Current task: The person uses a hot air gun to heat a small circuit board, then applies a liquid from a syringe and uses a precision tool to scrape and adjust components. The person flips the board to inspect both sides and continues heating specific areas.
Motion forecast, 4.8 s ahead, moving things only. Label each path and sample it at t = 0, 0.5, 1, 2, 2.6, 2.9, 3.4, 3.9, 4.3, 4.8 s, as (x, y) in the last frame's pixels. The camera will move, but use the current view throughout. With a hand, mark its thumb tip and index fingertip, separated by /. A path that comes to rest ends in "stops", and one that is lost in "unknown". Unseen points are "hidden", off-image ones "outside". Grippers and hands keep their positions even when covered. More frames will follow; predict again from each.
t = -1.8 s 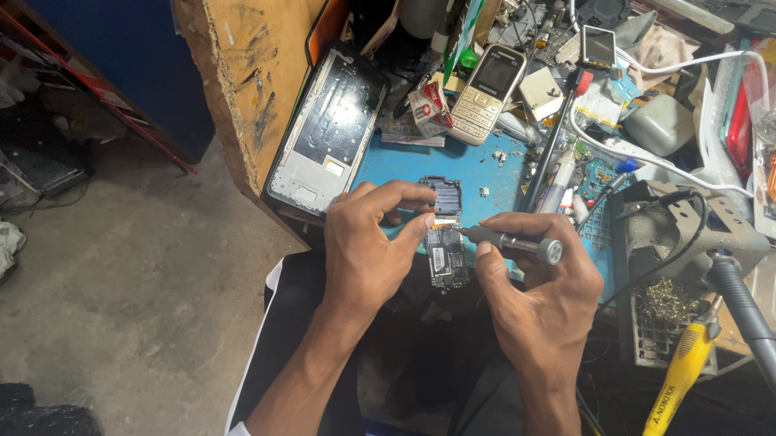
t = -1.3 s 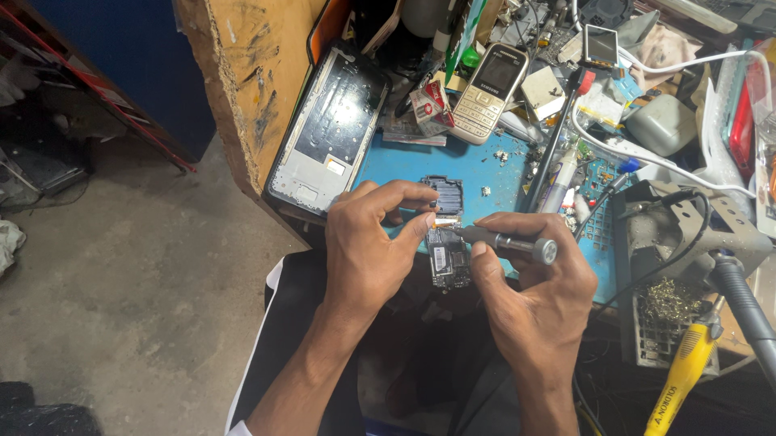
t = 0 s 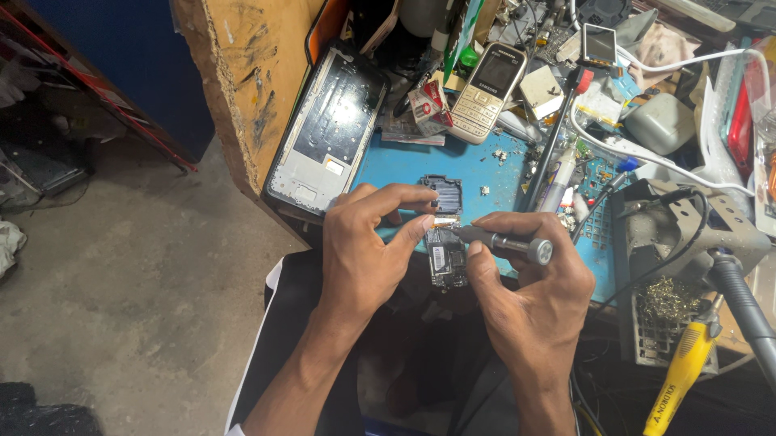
gray precision screwdriver: (497, 241) (497, 240) (500, 240) (507, 239) (511, 239) (514, 239) (512, 239) (506, 239) (523, 235) (508, 218)
right hand: (476, 245)/(490, 226) (473, 243)/(489, 225) (479, 244)/(493, 228) (490, 244)/(500, 226) (492, 243)/(505, 225) (493, 241)/(508, 224) (494, 243)/(507, 225) (487, 242)/(500, 223) (502, 238)/(523, 221) (497, 244)/(495, 208)

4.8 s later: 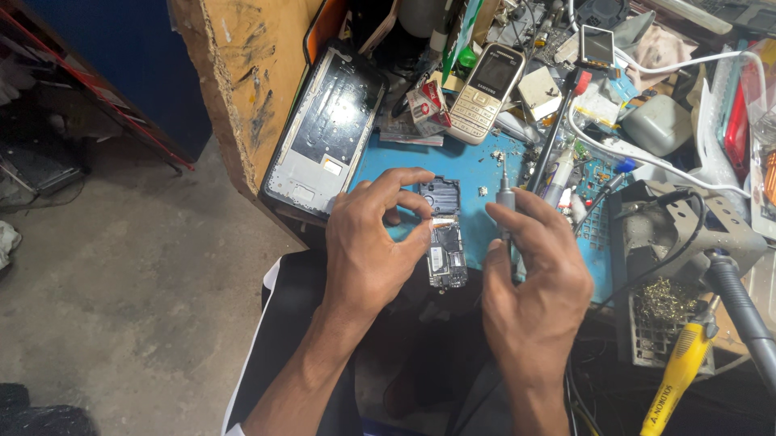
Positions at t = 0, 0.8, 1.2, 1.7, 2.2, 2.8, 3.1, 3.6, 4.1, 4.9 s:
gray precision screwdriver: (509, 218) (476, 218) stops
flux paste syringe: (557, 188) (557, 188) (554, 199) (607, 193) (669, 226) (591, 218) (571, 219) (555, 220) stops
right hand: (498, 244)/(496, 207) (514, 239)/(530, 199) (527, 240)/(540, 203) (554, 237)/(606, 178) (616, 215)/(649, 200) (568, 218)/(703, 194) (545, 216)/(653, 193) (531, 222)/(623, 194) (531, 215)/(623, 191) (530, 222)/(619, 193)

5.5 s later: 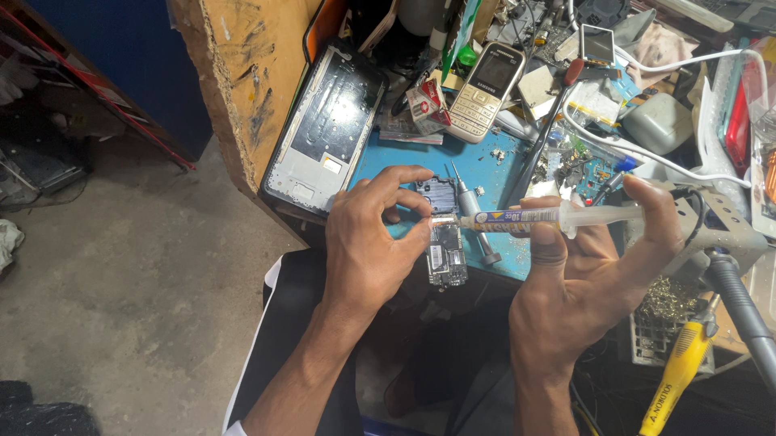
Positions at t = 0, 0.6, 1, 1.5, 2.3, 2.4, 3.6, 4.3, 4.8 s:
gray precision screwdriver: (473, 213) (473, 213) (473, 213) (473, 213) (473, 213) (473, 213) (498, 219) (544, 232) (510, 237)
flux paste syringe: (555, 218) (561, 219) (561, 219) (574, 221) (588, 211) (571, 203) (530, 188) stops
right hand: (534, 223)/(624, 196) (543, 224)/(630, 198) (542, 228)/(628, 201) (558, 219)/(655, 196) (564, 225)/(589, 239) (539, 231)/(560, 222) (511, 231)/(533, 206) (520, 216)/(530, 214) (487, 226)/(489, 216)

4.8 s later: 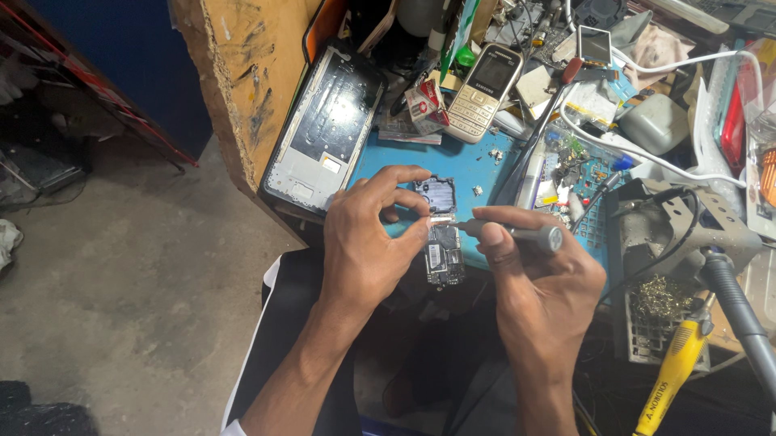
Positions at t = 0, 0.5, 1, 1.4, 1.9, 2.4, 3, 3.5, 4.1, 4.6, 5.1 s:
left hand: (433, 222)/(427, 177) (433, 222)/(427, 176) (435, 222)/(428, 176) (433, 222)/(428, 175) (434, 222)/(428, 175) (434, 220)/(428, 174) (431, 207)/(434, 184) (434, 216)/(434, 195) stops
right hand: (486, 222)/(489, 213) (486, 222)/(486, 214) (494, 222)/(492, 215) (500, 222)/(498, 214) (508, 222)/(504, 215) (502, 222)/(499, 214) (498, 222)/(496, 215) (496, 224)/(496, 215) (494, 225)/(493, 216) (484, 225)/(486, 216) (491, 225)/(491, 216)

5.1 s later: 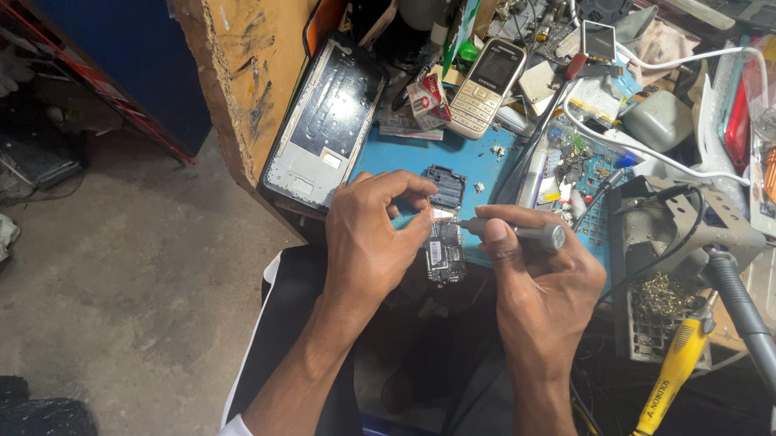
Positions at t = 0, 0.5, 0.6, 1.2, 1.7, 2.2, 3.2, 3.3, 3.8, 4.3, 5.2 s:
left hand: (432, 210)/(432, 190) (432, 213)/(431, 189) (432, 213)/(432, 188) (427, 213)/(430, 187) (430, 213)/(432, 181) (430, 213)/(431, 181) (429, 212)/(431, 181) (429, 213)/(431, 180) (430, 213)/(431, 181) (423, 217)/(428, 178) (425, 227)/(428, 169)

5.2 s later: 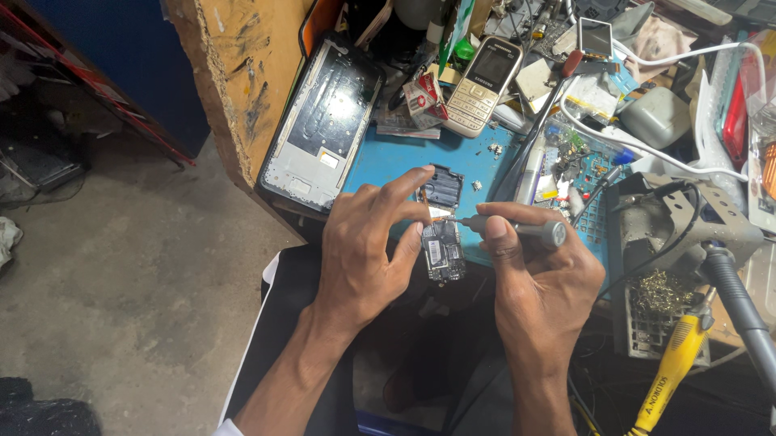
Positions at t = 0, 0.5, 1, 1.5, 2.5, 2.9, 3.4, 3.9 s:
gray precision screwdriver: (510, 228) (517, 227) (512, 228) (515, 228) (515, 228) (522, 230) (527, 229) (516, 229)
right hand: (491, 217)/(490, 211) (502, 214)/(498, 209) (496, 216)/(491, 210) (498, 215)/(494, 210) (499, 214)/(497, 210) (507, 217)/(504, 210) (509, 216)/(506, 211) (499, 216)/(496, 210)

